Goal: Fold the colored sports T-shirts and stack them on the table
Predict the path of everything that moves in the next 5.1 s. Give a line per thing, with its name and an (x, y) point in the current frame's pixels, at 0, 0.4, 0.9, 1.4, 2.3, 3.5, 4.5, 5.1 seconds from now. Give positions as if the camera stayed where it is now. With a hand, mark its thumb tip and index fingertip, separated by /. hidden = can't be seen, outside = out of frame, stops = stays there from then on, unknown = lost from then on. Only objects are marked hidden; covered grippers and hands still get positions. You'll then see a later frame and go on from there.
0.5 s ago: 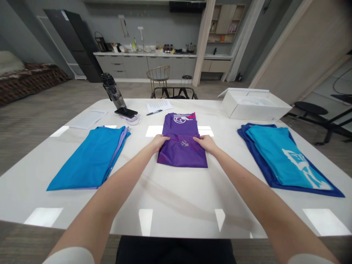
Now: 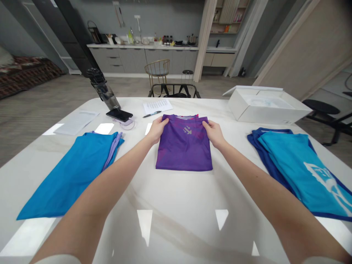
purple patterned sports T-shirt: (185, 144) (185, 138) (183, 141) (185, 139) (182, 137) (183, 141) stops
left hand: (170, 119)/(171, 117) (171, 113)/(170, 113) (181, 122)/(182, 117) (182, 122)/(182, 117) (176, 144)/(175, 136) (161, 156)/(161, 148) (161, 154)/(161, 150) (159, 155)/(159, 150)
right hand: (203, 121)/(200, 124) (198, 116)/(196, 118) (185, 120)/(183, 116) (188, 121)/(190, 115) (191, 141)/(193, 133) (202, 158)/(202, 151) (202, 159)/(208, 160) (204, 157)/(210, 163)

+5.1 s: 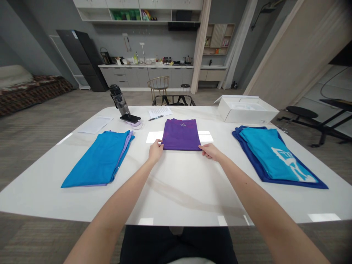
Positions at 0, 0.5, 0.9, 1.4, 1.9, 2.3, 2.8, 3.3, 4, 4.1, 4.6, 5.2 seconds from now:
purple patterned sports T-shirt: (181, 135) (183, 143) (182, 144) (183, 147) (182, 136) (219, 127) outside (314, 159) (274, 154) (274, 156) (278, 152) (268, 153)
left hand: (162, 145)/(163, 142) (164, 156)/(163, 151) (168, 137)/(166, 133) (170, 130)/(166, 127) (170, 117)/(170, 117) (202, 105)/(203, 104) (288, 132)/(285, 132) (282, 128)/(281, 129) (257, 132)/(256, 126) (266, 143)/(264, 138) (274, 169)/(271, 159) (163, 154)/(165, 154)
right hand: (197, 146)/(202, 150) (199, 157)/(208, 162) (196, 136)/(199, 135) (190, 130)/(192, 130) (197, 118)/(196, 117) (242, 110)/(237, 109) outside (341, 130)/(335, 129) (274, 133)/(279, 125) (268, 136)/(267, 130) (279, 159)/(279, 153) (170, 152)/(169, 154)

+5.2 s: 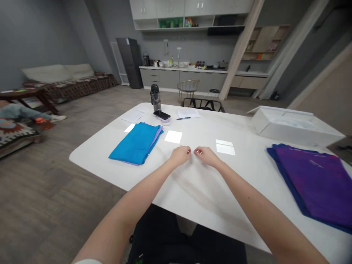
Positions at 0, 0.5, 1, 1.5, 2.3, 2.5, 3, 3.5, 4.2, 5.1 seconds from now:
blue PEAK sports T-shirt: (135, 143) (137, 144) (138, 140) (163, 139) (205, 158) (203, 161) (200, 153) (199, 158) (196, 161) (196, 137)
left hand: (188, 152)/(190, 153) (149, 141)/(148, 141) (156, 133)/(157, 134) (180, 137)/(182, 131) (204, 131)/(198, 137) (203, 137)/(200, 140) (180, 130)/(180, 132) (194, 156)/(189, 148) (190, 126)/(188, 128) (176, 85)/(177, 85)
right hand: (195, 152)/(194, 154) (158, 138)/(155, 137) (158, 136)/(153, 132) (192, 133)/(191, 135) (236, 146)/(237, 142) (208, 147)/(207, 147) (210, 164)/(215, 162) (202, 153)/(202, 152) (189, 140)/(189, 139) (222, 118)/(221, 119)

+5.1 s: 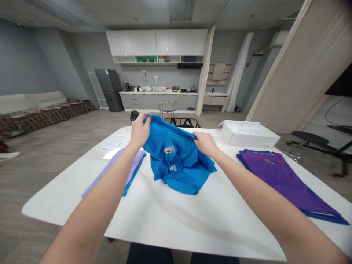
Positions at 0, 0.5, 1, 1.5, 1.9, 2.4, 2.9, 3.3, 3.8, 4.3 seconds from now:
blue PEAK sports T-shirt: (177, 155) (177, 170) (180, 171) (188, 170) (192, 165) (189, 163) (206, 149) (194, 163) (192, 198) (188, 178)
left hand: (151, 117)/(152, 116) (176, 127)/(176, 128) (179, 134)/(179, 135) (181, 165)/(174, 149) (176, 157)/(176, 162) (167, 126)/(169, 127) (161, 54)/(160, 64) (179, 72)/(175, 78) (174, 156)/(171, 156) (171, 139)/(169, 136)
right hand: (193, 137)/(194, 138) (175, 153)/(174, 147) (178, 164)/(177, 165) (188, 141)/(191, 146) (213, 126)/(213, 135) (220, 151)/(220, 153) (302, 76)/(288, 102) (267, 82)/(268, 89) (209, 152)/(211, 154) (200, 140)/(203, 140)

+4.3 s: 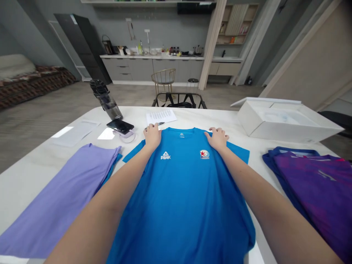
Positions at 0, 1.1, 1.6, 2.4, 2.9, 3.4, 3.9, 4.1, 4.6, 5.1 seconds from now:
blue PEAK sports T-shirt: (185, 191) (181, 214) (178, 227) outside outside (187, 254) outside outside (190, 242) (186, 220)
left hand: (161, 130)/(159, 125) outside/(201, 262) outside outside outside outside outside outside (174, 228)/(173, 203) (149, 153)/(147, 144)
right hand: (207, 131)/(211, 130) outside outside/(231, 249) unknown

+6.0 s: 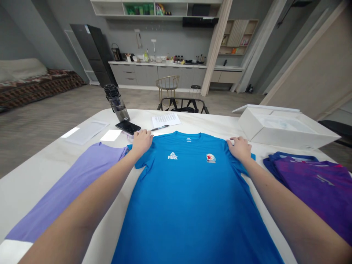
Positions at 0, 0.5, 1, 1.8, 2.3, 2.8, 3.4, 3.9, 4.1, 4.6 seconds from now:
blue PEAK sports T-shirt: (190, 194) (190, 186) (194, 188) (202, 229) (202, 229) (202, 229) (205, 185) (210, 185) (211, 186) (180, 194)
left hand: (153, 135)/(150, 134) (168, 130)/(166, 130) (184, 139)/(181, 130) (186, 224)/(184, 197) outside/(182, 232) (194, 161)/(194, 154) (207, 132)/(207, 131) (206, 130)/(207, 130) (208, 126)/(209, 126) (186, 133)/(186, 141)
right hand: (228, 139)/(230, 140) (217, 134)/(217, 135) (219, 136)/(220, 134) (219, 210)/(221, 189) (239, 259)/(236, 230) (236, 158)/(235, 155) (248, 148)/(249, 147) (252, 140)/(253, 143) (231, 121)/(236, 126) (207, 137)/(201, 131)

